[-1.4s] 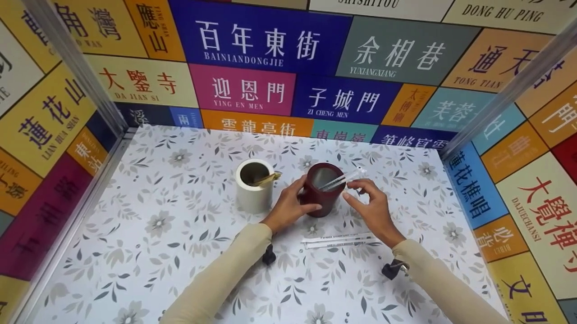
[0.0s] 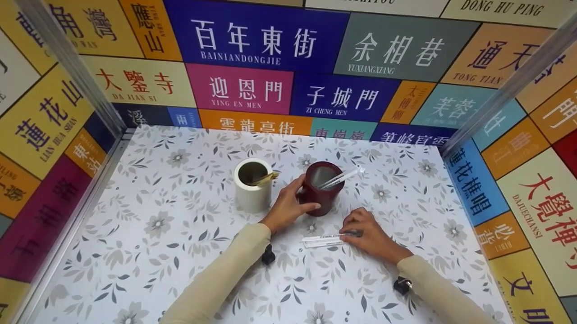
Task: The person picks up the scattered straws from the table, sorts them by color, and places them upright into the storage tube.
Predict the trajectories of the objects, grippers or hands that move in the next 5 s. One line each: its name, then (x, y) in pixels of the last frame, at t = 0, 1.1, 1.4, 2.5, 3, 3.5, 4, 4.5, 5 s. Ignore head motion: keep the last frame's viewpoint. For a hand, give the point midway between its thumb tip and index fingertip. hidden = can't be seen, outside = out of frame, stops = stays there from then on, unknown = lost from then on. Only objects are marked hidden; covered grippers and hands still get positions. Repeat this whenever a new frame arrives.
white paper-wrapped straw: (339, 237) (341, 184) (346, 167) (316, 172) stops
right hand: (346, 231) (353, 189) (353, 167) (354, 165) (366, 182) (355, 220) (346, 237) (345, 240) (346, 242)

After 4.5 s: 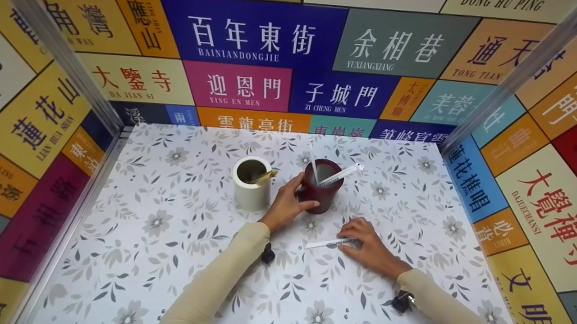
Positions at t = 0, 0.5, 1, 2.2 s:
white paper-wrapped straw: (343, 240) (341, 242) (346, 234) (351, 155)
right hand: (344, 238) (345, 239) (350, 232) (357, 154)

